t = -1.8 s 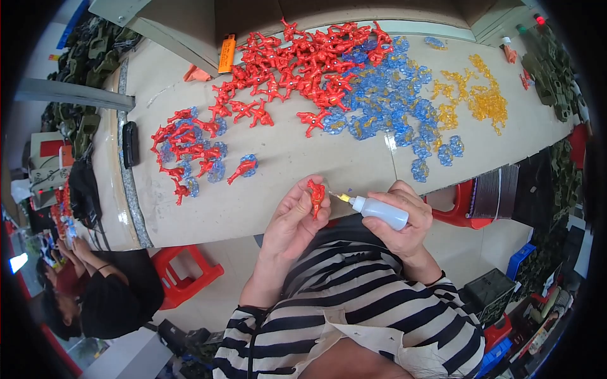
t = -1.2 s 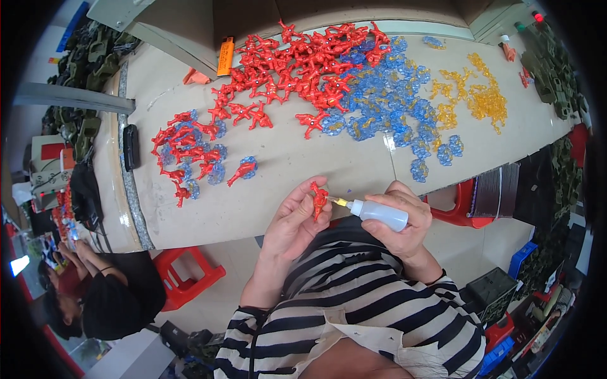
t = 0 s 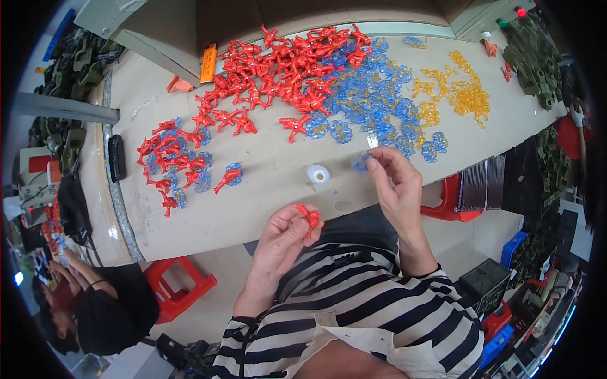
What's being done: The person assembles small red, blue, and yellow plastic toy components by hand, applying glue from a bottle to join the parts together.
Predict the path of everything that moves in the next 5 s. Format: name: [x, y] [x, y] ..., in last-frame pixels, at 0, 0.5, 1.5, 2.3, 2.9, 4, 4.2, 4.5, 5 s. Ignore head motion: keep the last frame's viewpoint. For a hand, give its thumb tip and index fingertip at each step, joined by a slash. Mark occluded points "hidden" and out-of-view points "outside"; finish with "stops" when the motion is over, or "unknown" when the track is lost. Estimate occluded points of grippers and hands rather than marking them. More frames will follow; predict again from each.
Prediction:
glue bottle with yellow nozzle: [318, 174] [318, 174] [318, 174] [318, 174] [318, 174] [318, 174] [318, 174] [318, 174] [337, 174]
red plastic figure: [309, 218] [321, 217] [325, 224] [323, 231] [324, 237] [323, 238] [319, 238] [277, 199] [251, 182]
red plastic figure: [295, 125] [295, 125] [295, 125] [295, 125] [295, 125] [295, 125] [295, 125] [295, 125] [298, 155]
translucent blue toy base: [362, 162] [363, 197] [346, 223] [344, 235] [336, 247] [341, 246] [337, 247] [283, 189] [256, 177]
left hand: [301, 223]/[313, 209] [318, 222]/[324, 208] [325, 224]/[322, 217] [334, 238]/[332, 231] [323, 246]/[319, 243] [337, 247]/[334, 239] [330, 248]/[328, 239] [279, 204]/[278, 188] [291, 139]/[289, 113]
right hand: [369, 165]/[371, 147] [366, 196]/[361, 185] [346, 222]/[340, 210] [340, 241]/[341, 225] [336, 249]/[340, 236] [336, 245]/[337, 234] [333, 248]/[333, 235] [338, 223]/[344, 196] [327, 187]/[333, 162]

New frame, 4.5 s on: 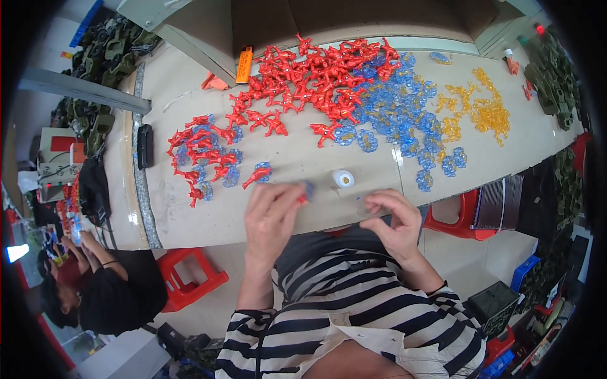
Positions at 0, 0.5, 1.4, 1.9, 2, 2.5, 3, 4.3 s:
glue bottle with yellow nozzle: [343, 179] [361, 180] [397, 229] [388, 227] [388, 227] [389, 229] [347, 171] [339, 174]
red plastic figure: [302, 199] [280, 180] stops
red plastic figure: [325, 131] [326, 159] [325, 209] [327, 210] [327, 210] [331, 211] [330, 215] [345, 216]
translucent blue toy base: [308, 190] [283, 177] stops
translucent blue toy base: [367, 140] [367, 140] [367, 140] [367, 140] [367, 140] [367, 140] [367, 140] [360, 164]
left hand: [303, 204]/[304, 188] [320, 143]/[320, 118] [311, 204]/[324, 200] [313, 204]/[329, 205] [313, 203]/[329, 204] [318, 202]/[337, 203] [320, 210]/[332, 206] [334, 215]/[348, 208]
right hand: [358, 227]/[366, 201] [350, 192]/[358, 168] [380, 235]/[390, 209] [373, 234]/[381, 209] [374, 233]/[382, 209] [374, 236]/[380, 213] [348, 184]/[349, 163] [374, 172]/[371, 156]

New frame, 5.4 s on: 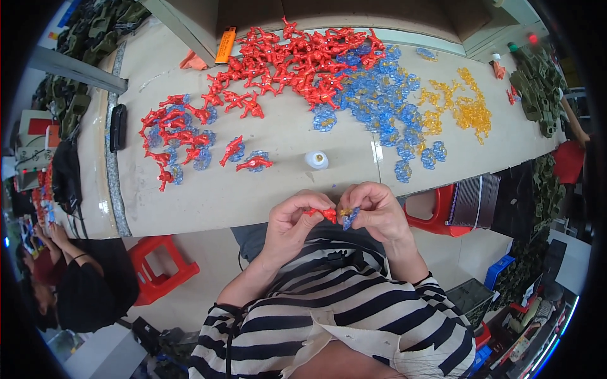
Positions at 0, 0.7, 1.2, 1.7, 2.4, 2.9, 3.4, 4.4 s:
glue bottle with yellow nozzle: [317, 160] [317, 160] [317, 160] [317, 160] [317, 160] [317, 160] [317, 160] [354, 177]
red plastic figure: [254, 163] [254, 163] [254, 163] [254, 163] [254, 163] [254, 163] [226, 146] [219, 148]
red plastic figure: [324, 214] [330, 217] [319, 222] [315, 226] [314, 227] [297, 197] hidden hidden
red plastic figure: [252, 106] [252, 106] [252, 106] [252, 106] [252, 106] [252, 106] [252, 106] [326, 201]
translucent blue toy base: [258, 160] [258, 160] [258, 160] [258, 160] [258, 160] [258, 160] [228, 147] [224, 148]
translucent blue toy base: [351, 217] [346, 217] [335, 234] [331, 244] [327, 246] [304, 191] hidden hidden
left hand: [319, 214]/[326, 206] [322, 214]/[327, 210] [324, 234]/[319, 223] [322, 242]/[320, 233] [317, 244]/[317, 236] [291, 201]/[298, 184] [231, 152]/[224, 130] [328, 211]/[331, 187]
right hand: [350, 225]/[352, 206] [344, 219]/[346, 205] [329, 239]/[336, 222] [326, 246]/[334, 232] [322, 247]/[329, 236] [333, 215]/[343, 189] [311, 175]/[320, 146] [340, 184]/[347, 162]

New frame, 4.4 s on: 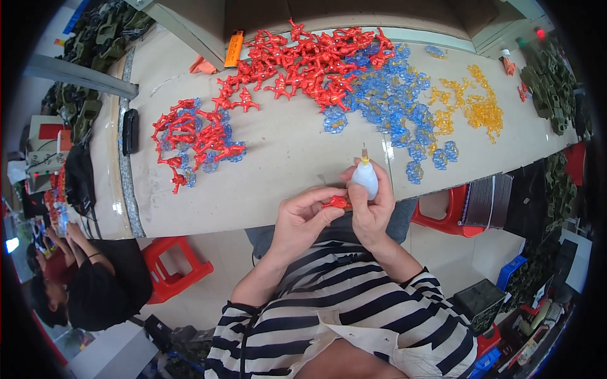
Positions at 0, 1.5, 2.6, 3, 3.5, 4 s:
glue bottle with yellow nozzle: [364, 179] [379, 215] [326, 158] stops
red plastic figure: [337, 203] [320, 199] [313, 205] [324, 205] [327, 201] [338, 210]
translucent blue toy base: [400, 137] [400, 137] [370, 157] [365, 173] [353, 209] [360, 216]
left hand: [339, 213]/[342, 189] [308, 198]/[322, 172] [307, 209]/[313, 191] [319, 213]/[328, 194] [323, 208]/[332, 192] [336, 220]/[334, 208]
right hand: [351, 186]/[357, 164] [363, 222]/[373, 198] [370, 175]/[385, 152] [360, 186]/[361, 158] [357, 210]/[345, 187] [367, 205]/[362, 200]

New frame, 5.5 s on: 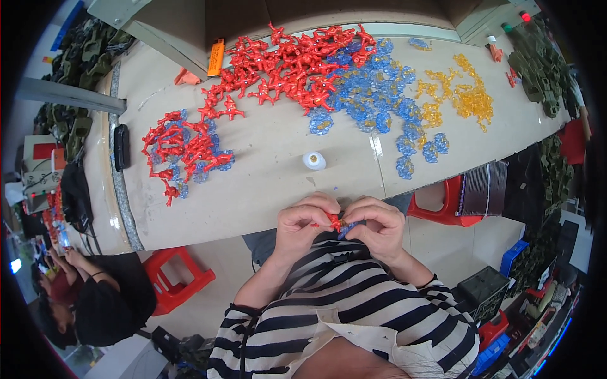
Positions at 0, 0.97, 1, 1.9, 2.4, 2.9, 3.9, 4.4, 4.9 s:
glue bottle with yellow nozzle: [314, 161] [314, 161] [314, 161] [354, 165] [355, 180] [358, 186] [364, 214] [368, 215] [333, 176]
red plastic figure: [332, 222] [331, 230] [331, 229] [237, 164] stops
red plastic figure: hidden hidden hidden hidden [307, 183] [304, 201] [304, 207] [307, 207] [294, 208]
translucent blue toy base: [347, 230] [343, 241] [343, 241] [241, 161] stops
left hand: [333, 227]/[329, 226] [328, 233]/[329, 232] [327, 233]/[328, 232] [311, 115]/[308, 97] [310, 189]/[303, 162] [299, 212]/[302, 195] [295, 210]/[298, 186] [299, 210]/[306, 179] [291, 215]/[286, 185]
right hand: [343, 235]/[345, 219] [339, 241]/[343, 231] [338, 241]/[342, 230] [342, 177]/[347, 153] [346, 188]/[348, 159] [346, 194]/[348, 168] [348, 223]/[356, 197] [351, 225]/[358, 198] [331, 184]/[332, 161]

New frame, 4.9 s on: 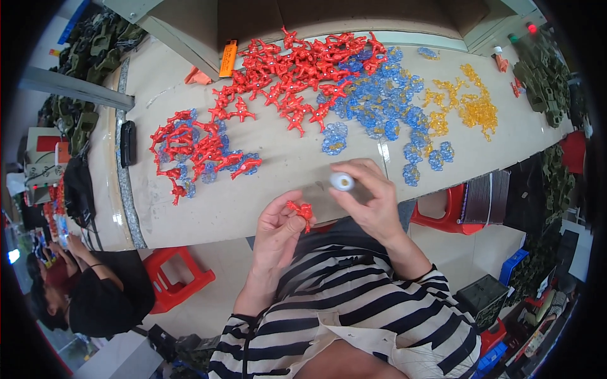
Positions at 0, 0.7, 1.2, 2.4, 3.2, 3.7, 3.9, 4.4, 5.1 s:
glue bottle with yellow nozzle: [341, 181] [321, 176] [321, 176] [321, 176] [321, 176] [321, 176] [321, 176] [348, 179] [390, 200]
red plastic figure: [302, 211] [310, 217] [331, 219] [334, 228] [328, 235] [329, 235] [312, 237] [294, 211] [271, 176]
translucent blue toy base: [333, 146] [348, 161] [360, 188] [350, 232] [339, 250] [342, 246] [328, 239] [305, 210] [276, 173]
translucent blue toy base: [336, 133] [336, 133] [336, 133] [336, 133] [336, 133] [336, 133] [336, 133] [336, 133] [331, 182]
left hand: [298, 219]/[294, 188] [307, 222]/[308, 201] [326, 224]/[332, 206] [332, 231]/[332, 228] [330, 242]/[324, 240] [329, 239]/[332, 237] [316, 245]/[317, 239] [311, 176]/[308, 155] [331, 192]/[328, 173]
right hand: [338, 189]/[340, 167] [356, 168]/[358, 157] [360, 200]/[359, 179] [352, 234]/[345, 219] [345, 249]/[346, 238] [344, 242]/[344, 233] [339, 245]/[339, 226] [339, 189]/[342, 168] [374, 207]/[385, 184]

